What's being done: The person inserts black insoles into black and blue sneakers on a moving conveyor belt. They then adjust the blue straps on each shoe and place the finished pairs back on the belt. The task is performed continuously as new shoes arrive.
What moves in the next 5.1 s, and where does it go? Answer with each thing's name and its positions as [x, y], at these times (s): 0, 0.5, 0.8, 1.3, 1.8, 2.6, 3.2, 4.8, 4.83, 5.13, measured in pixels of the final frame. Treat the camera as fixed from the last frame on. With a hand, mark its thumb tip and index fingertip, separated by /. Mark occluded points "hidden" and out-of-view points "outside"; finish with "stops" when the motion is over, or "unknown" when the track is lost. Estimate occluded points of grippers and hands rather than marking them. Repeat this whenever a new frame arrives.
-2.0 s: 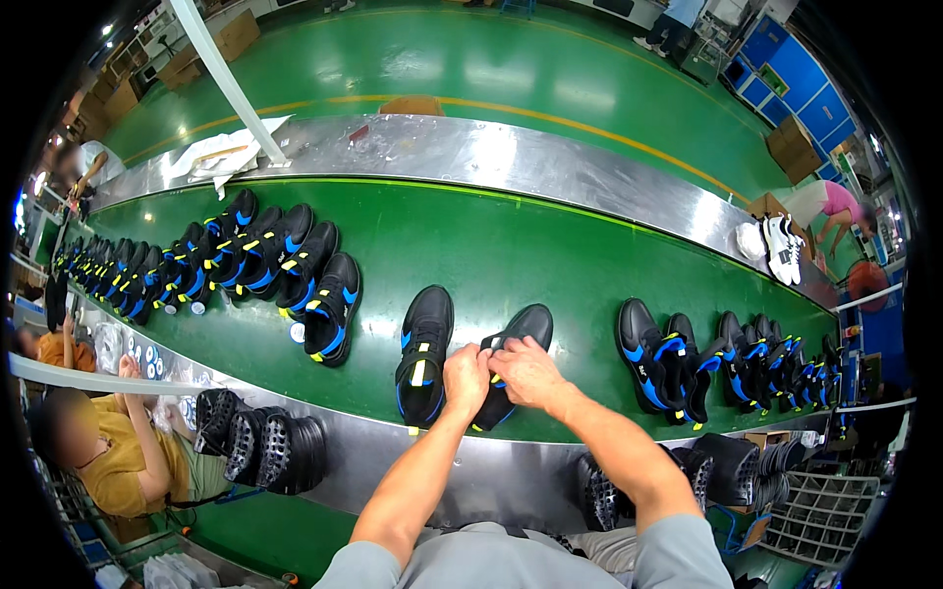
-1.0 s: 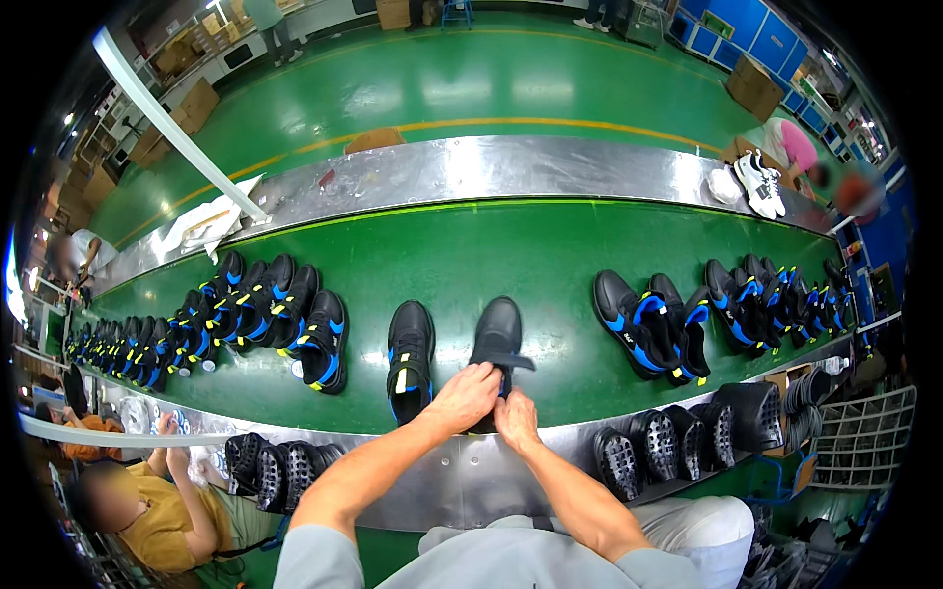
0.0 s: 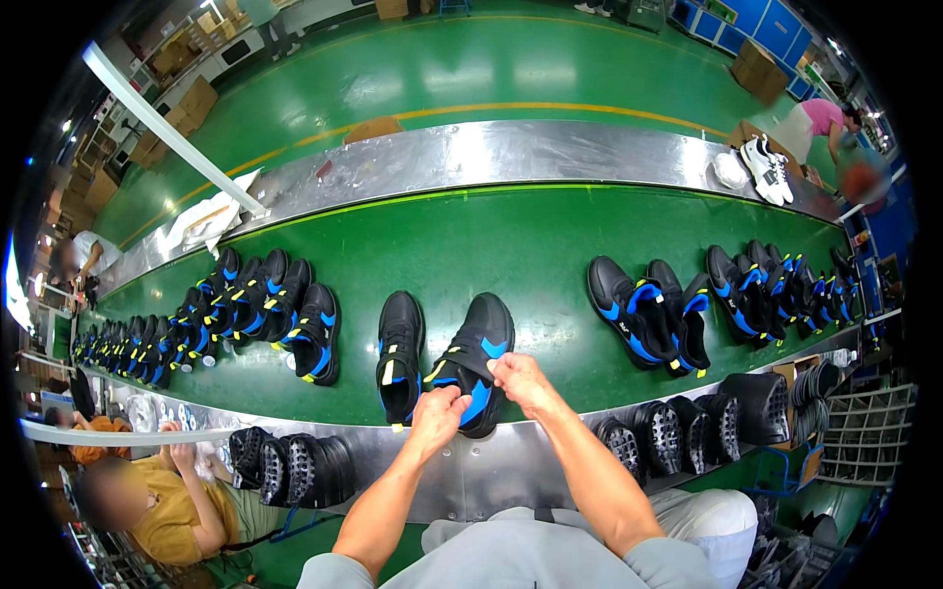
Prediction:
black and blue sneaker: [474, 358] [466, 350] [464, 340] [456, 349] stops
black and blue sneaker: [622, 309] [622, 309] [621, 307] [593, 317] [580, 320] [580, 320] [566, 320] [540, 325] stops
black and blue sneaker: [675, 314] [675, 314] [674, 308] [625, 301] [618, 318] stops
black perforated shoe insert: hidden hidden hidden hidden [777, 393] [666, 392] [585, 362] hidden hidden hidden
black perforated shoe insert: hidden hidden hidden hidden hidden hidden [786, 395] [775, 402] [782, 394] [744, 354]
left hand: [469, 400]/[456, 404] [468, 399]/[459, 404] [464, 397]/[461, 391] [494, 416]/[493, 406] [545, 386]/[543, 374] [658, 382]/[633, 322] [573, 317]/[561, 284] [595, 336]/[597, 332] [599, 338]/[600, 333] [678, 358]/[655, 303]
right hand: [487, 361]/[491, 377] [479, 387]/[485, 395] [640, 332]/[661, 329] [610, 323]/[619, 309] [772, 388]/[793, 381] [694, 424]/[690, 413] [606, 383]/[622, 388] [779, 417]/[785, 424] [783, 415]/[788, 422] [750, 390]/[746, 395]

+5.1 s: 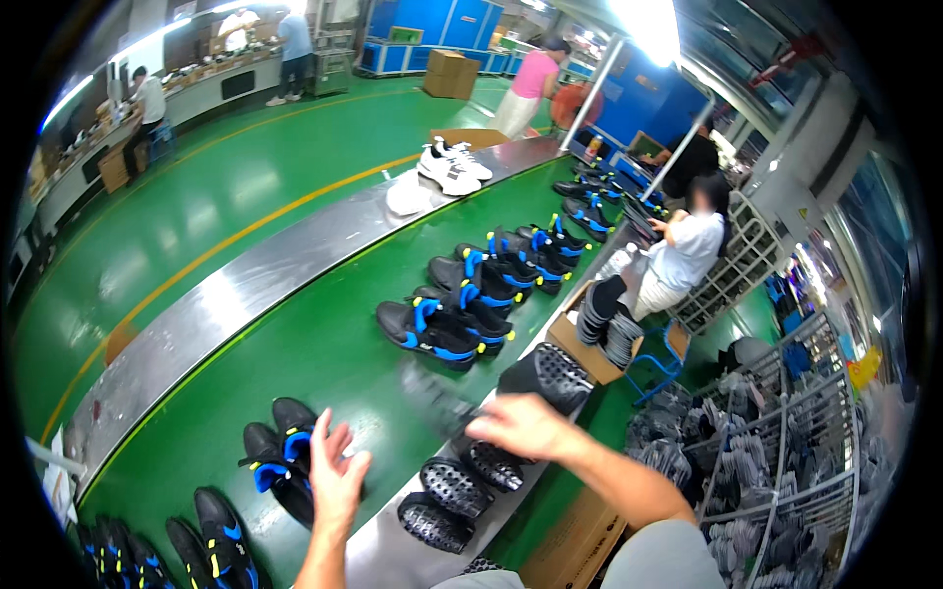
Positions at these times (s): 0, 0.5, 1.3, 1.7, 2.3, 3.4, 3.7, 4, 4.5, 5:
black and blue sneaker: [277, 471] [277, 471] [277, 471] [264, 477] [254, 515] stops
black and blue sneaker: [304, 442] [299, 457] [295, 449] [273, 480] stops
black and blue sneaker: [427, 333] [427, 333] [427, 333] [427, 333] [410, 339] [355, 405] [355, 405] [355, 405] [347, 404] [347, 401]
black and blue sneaker: [461, 315] [461, 315] [461, 315] [461, 315] [449, 317] [383, 379] stops
black perforated shoe insert: [439, 401] [343, 475] hidden hidden hidden hidden hidden hidden hidden hidden
black perforated shoe insert: hidden hidden hidden hidden [560, 365] [560, 365] [574, 355] [428, 430] [383, 440] hidden
left hand: [366, 456]/[323, 417] [282, 446]/[255, 421] [306, 457]/[308, 452] [321, 522]/[304, 504] [305, 568]/[300, 561] [353, 560]/[352, 556] [373, 548]/[368, 540] [402, 469]/[352, 427] [354, 430]/[333, 417] [346, 390]/[343, 384]
right hand: [472, 426]/[487, 422] [361, 477]/[394, 491] [332, 467]/[333, 458] [341, 462]/[350, 454] [438, 355]/[460, 340] [565, 360]/[586, 337] [595, 377]/[608, 360] [480, 447]/[482, 425] [410, 452]/[441, 444] [365, 416]/[372, 408]

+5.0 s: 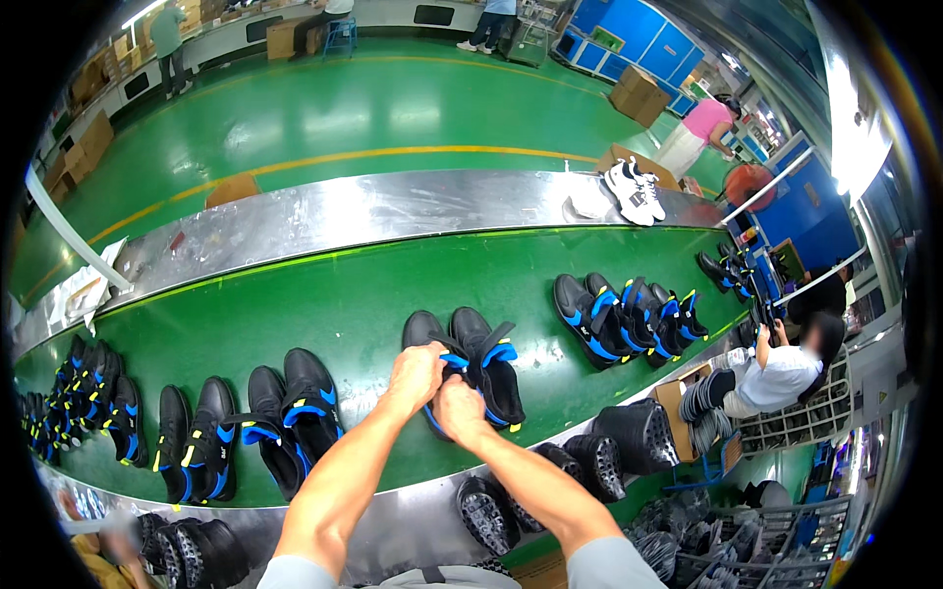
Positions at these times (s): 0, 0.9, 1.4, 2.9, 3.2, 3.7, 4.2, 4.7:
black and blue sneaker: [432, 368] [408, 375] [408, 375] [408, 375] [408, 375] [408, 375] [401, 379] [407, 390]
black perforated shoe insert: [659, 436] [659, 436] [688, 411] [664, 356] [694, 424] [668, 419] stops
left hand: [442, 361]/[441, 354] [411, 390]/[410, 368] [462, 399]/[466, 386] [433, 403]/[435, 398] [406, 417]/[409, 414] [395, 413]/[373, 396] [404, 372]/[395, 370] [395, 380]/[389, 379]
right hand: [443, 392]/[453, 388] [685, 429]/[693, 426] [693, 433]/[703, 431] [664, 403]/[676, 396] [693, 451]/[706, 451] [679, 438]/[692, 427] [413, 400]/[422, 392] [411, 417]/[429, 414]

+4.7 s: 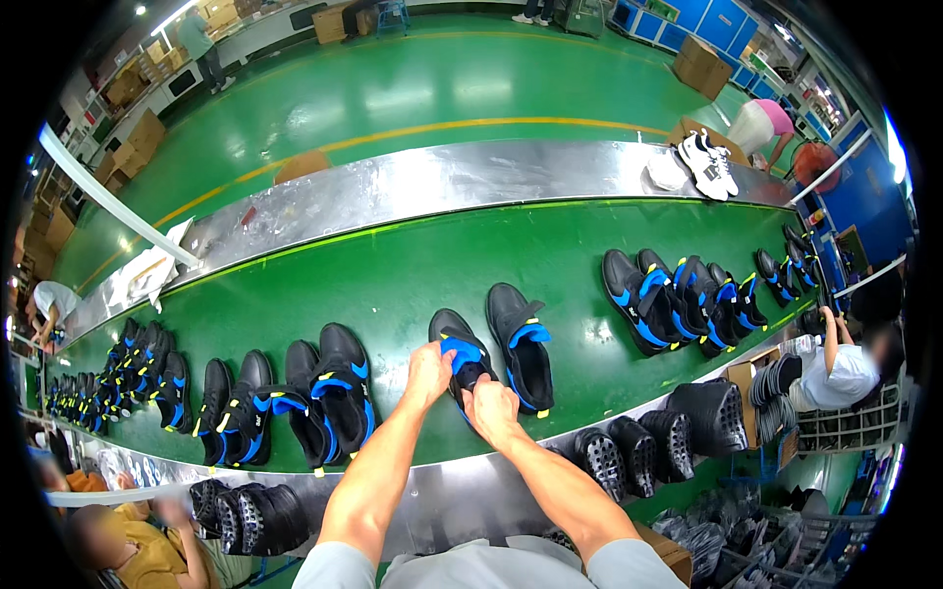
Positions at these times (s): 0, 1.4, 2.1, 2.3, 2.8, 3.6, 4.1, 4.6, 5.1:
black and blue sneaker: [464, 364] [459, 371] [457, 372] [452, 369] [434, 377] stops
black and blue sneaker: [520, 348] [520, 348] [520, 348] [520, 348] [520, 348] [520, 348] [520, 348] [498, 354] [518, 355]
black perforated shoe insert: [470, 375] [472, 395] hidden hidden hidden hidden hidden hidden hidden
black perforated shoe insert: [728, 417] [728, 417] [728, 417] [728, 417] [728, 417] [702, 408] [637, 388] [505, 377] hidden
left hand: [452, 354]/[446, 352] [453, 355]/[442, 346] [456, 371]/[449, 364] [447, 377]/[441, 373] [386, 378]/[381, 363] [480, 375]/[484, 371] [488, 337]/[475, 309] [482, 348]/[485, 342] [508, 353]/[515, 348]
right hand: [465, 393]/[483, 390] [491, 423]/[515, 421] [459, 396]/[475, 393] [451, 396]/[465, 396] [770, 393]/[760, 392] [722, 429]/[733, 428] [671, 421]/[675, 423] [513, 382]/[532, 392] [521, 382]/[530, 375]

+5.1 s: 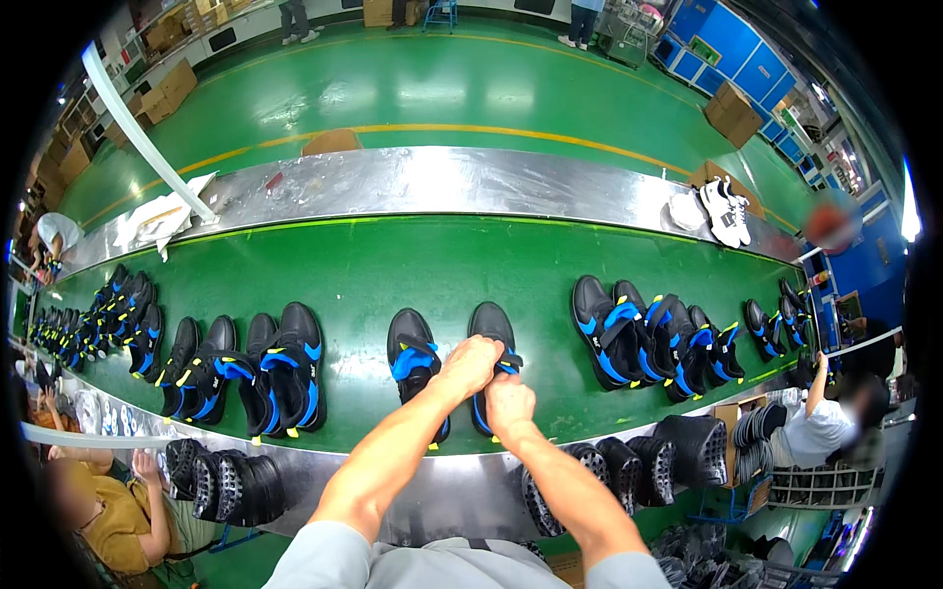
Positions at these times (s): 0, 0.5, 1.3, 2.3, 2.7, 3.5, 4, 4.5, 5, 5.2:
black and blue sneaker: [415, 368] [415, 368] [458, 382] [436, 382] [434, 385] [423, 414] [418, 447] [418, 461] [412, 433] [370, 386]
left hand: [485, 361]/[492, 357] [480, 384]/[454, 347] [430, 396]/[424, 380] [440, 419]/[446, 408] [419, 457]/[428, 443] [400, 428]/[408, 396] [368, 435]/[400, 413] [379, 443]/[407, 421] [364, 442]/[384, 410] [350, 421]/[342, 384]
right hand: [494, 390]/[503, 385] [493, 381]/[512, 372] [461, 395]/[453, 384] [485, 372]/[479, 375] [467, 370]/[463, 370] [435, 407]/[440, 399] [411, 445]/[424, 445] [406, 455]/[424, 454] [423, 402]/[447, 406] [522, 393]/[538, 377]

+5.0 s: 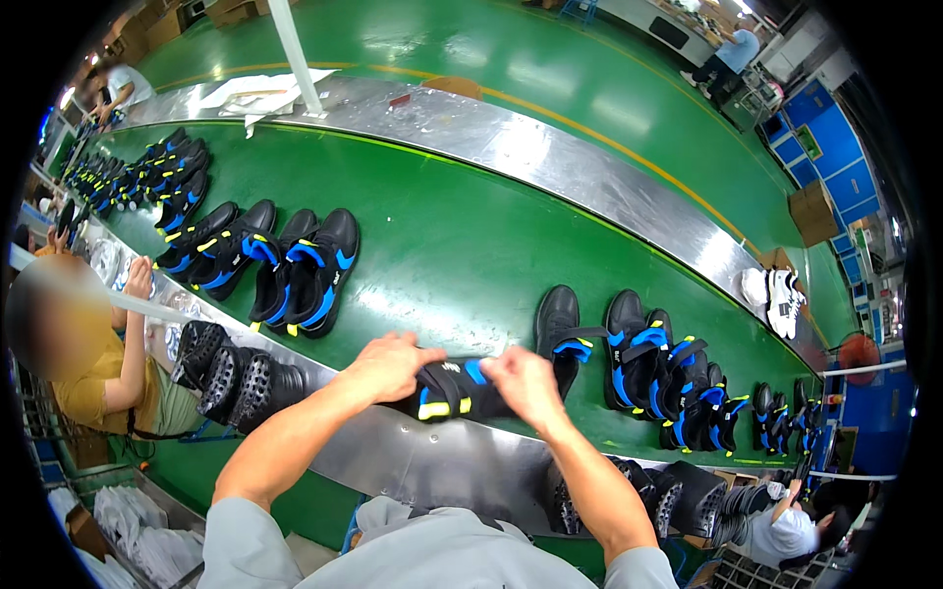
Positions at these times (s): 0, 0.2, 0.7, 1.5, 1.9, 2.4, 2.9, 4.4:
black and blue sneaker: [457, 387] [428, 326] stops
black and blue sneaker: [558, 342] [558, 342] [554, 352] [558, 358] [555, 357] [530, 356] [523, 355] [501, 349]
black and blue sneaker: [626, 350] [626, 350] [626, 350] [626, 350] [626, 350] [626, 350] [626, 350] [607, 344]
black and blue sneaker: [657, 362] [657, 362] [657, 362] [657, 362] [657, 362] [657, 362] [657, 362] [631, 358]
left hand: [406, 380]/[436, 355] [397, 353]/[401, 314] [527, 371]/[519, 344] [540, 394]/[549, 373] [558, 381]/[568, 366] [515, 420]/[524, 401] [498, 401]/[494, 395] [594, 418]/[601, 403]
right hand: [486, 363]/[503, 374] [566, 387]/[585, 378] [565, 368]/[557, 363] [564, 386]/[577, 361] [542, 385]/[544, 396] [522, 403]/[524, 408] [546, 356]/[542, 367] [607, 398]/[616, 389]

